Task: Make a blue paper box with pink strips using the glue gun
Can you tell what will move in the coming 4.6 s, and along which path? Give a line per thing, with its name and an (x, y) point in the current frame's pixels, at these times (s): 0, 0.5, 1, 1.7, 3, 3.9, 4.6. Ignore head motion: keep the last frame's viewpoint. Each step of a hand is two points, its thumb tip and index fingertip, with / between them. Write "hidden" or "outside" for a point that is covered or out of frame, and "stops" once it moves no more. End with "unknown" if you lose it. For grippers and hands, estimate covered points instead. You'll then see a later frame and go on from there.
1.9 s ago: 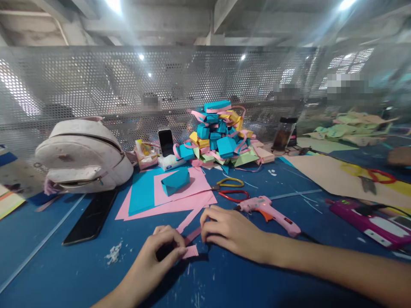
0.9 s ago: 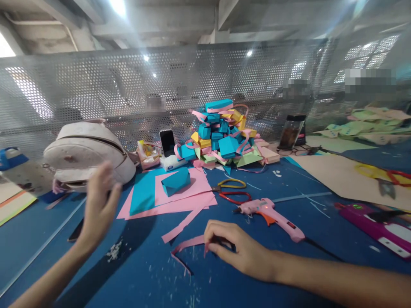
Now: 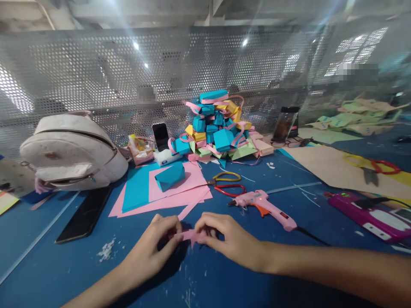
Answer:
short pink paper strip: (190, 236) (192, 241) (193, 243) (193, 247) (192, 250) (191, 255) (191, 257)
left hand: (183, 231)/(180, 243) (184, 237)/(179, 252) (187, 238)/(179, 254) (188, 243)/(182, 258) (190, 244)/(184, 259) (191, 247)/(186, 262) (192, 247)/(187, 262)
right hand: (197, 239)/(197, 239) (197, 234)/(203, 239) (196, 241)/(198, 240) (194, 247)/(199, 245) (194, 253)/(198, 248) (194, 256)/(200, 254) (195, 257)/(201, 255)

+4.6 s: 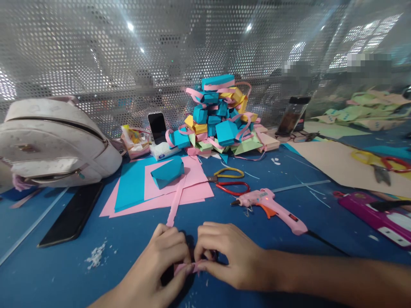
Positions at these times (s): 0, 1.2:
short pink paper strip: (190, 268) (192, 251)
left hand: (192, 257)/(186, 275) (185, 251)/(186, 234)
right hand: (195, 268)/(202, 265) (201, 254)/(195, 239)

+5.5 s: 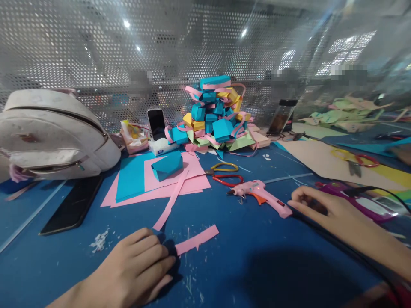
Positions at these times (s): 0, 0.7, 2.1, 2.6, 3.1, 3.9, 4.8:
short pink paper strip: (196, 240) (196, 240) (193, 242) (189, 245) (188, 247) (189, 246) (192, 243)
pink hot glue gun: (261, 193) (264, 194) (218, 215) (214, 223) (210, 226) (217, 221) (239, 213)
left hand: (169, 267)/(179, 260) (162, 276)/(180, 270) (165, 279)/(180, 257) (162, 277)/(178, 261) stops
right hand: (289, 200)/(294, 202) (270, 201)/(264, 201) (218, 228)/(225, 232) (213, 236)/(217, 238) (209, 238)/(212, 238) (216, 236)/(222, 237) (241, 226)/(259, 239)

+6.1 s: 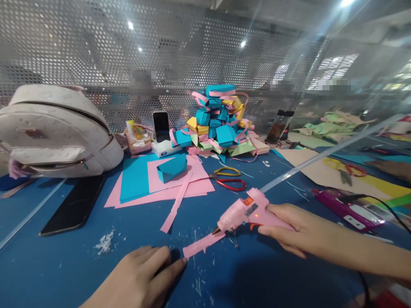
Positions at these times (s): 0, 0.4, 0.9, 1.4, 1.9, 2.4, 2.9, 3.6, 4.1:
pink hot glue gun: (249, 212) (229, 218) (215, 222) (221, 222) (241, 216) (242, 215) (245, 215) (255, 213) (260, 213)
right hand: (253, 226)/(259, 234) (237, 229)/(237, 229) (223, 232)/(230, 237) (228, 234)/(224, 226) (249, 227)/(241, 213) (250, 225)/(239, 212) (253, 227)/(243, 211) (262, 225)/(254, 208) (267, 223)/(255, 207)

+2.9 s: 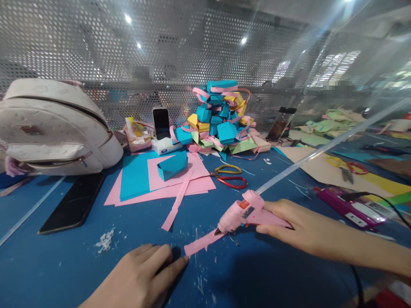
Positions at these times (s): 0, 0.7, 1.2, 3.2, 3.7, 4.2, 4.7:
pink hot glue gun: (247, 213) (257, 211) (263, 210) (257, 184) (263, 187) (267, 188) (267, 188)
left hand: (174, 274)/(189, 258) (173, 273)/(190, 258) (173, 276)/(190, 260) (173, 271)/(189, 255) (173, 270)/(189, 256) (180, 268)/(194, 251) (184, 261)/(193, 254)
right hand: (256, 225)/(245, 209) (265, 223)/(256, 206) (270, 221)/(257, 205) (259, 188)/(264, 200) (274, 193)/(268, 192) unknown

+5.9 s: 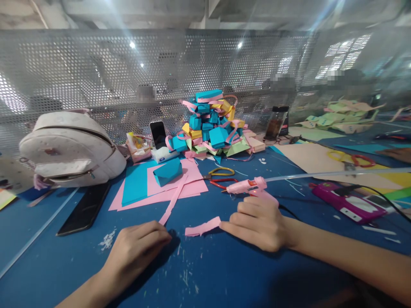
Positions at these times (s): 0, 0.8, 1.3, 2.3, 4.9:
short pink paper strip: (203, 228) (215, 221) (211, 209) (169, 169) (165, 171)
left hand: (164, 236)/(170, 239) (170, 180)/(172, 160) (170, 167)/(169, 159) (157, 166)/(159, 164) (147, 165)/(150, 165)
right hand: (230, 222)/(224, 224) (245, 214)/(237, 218) (227, 190)/(226, 193) (175, 152)/(175, 152) (172, 163)/(173, 156)

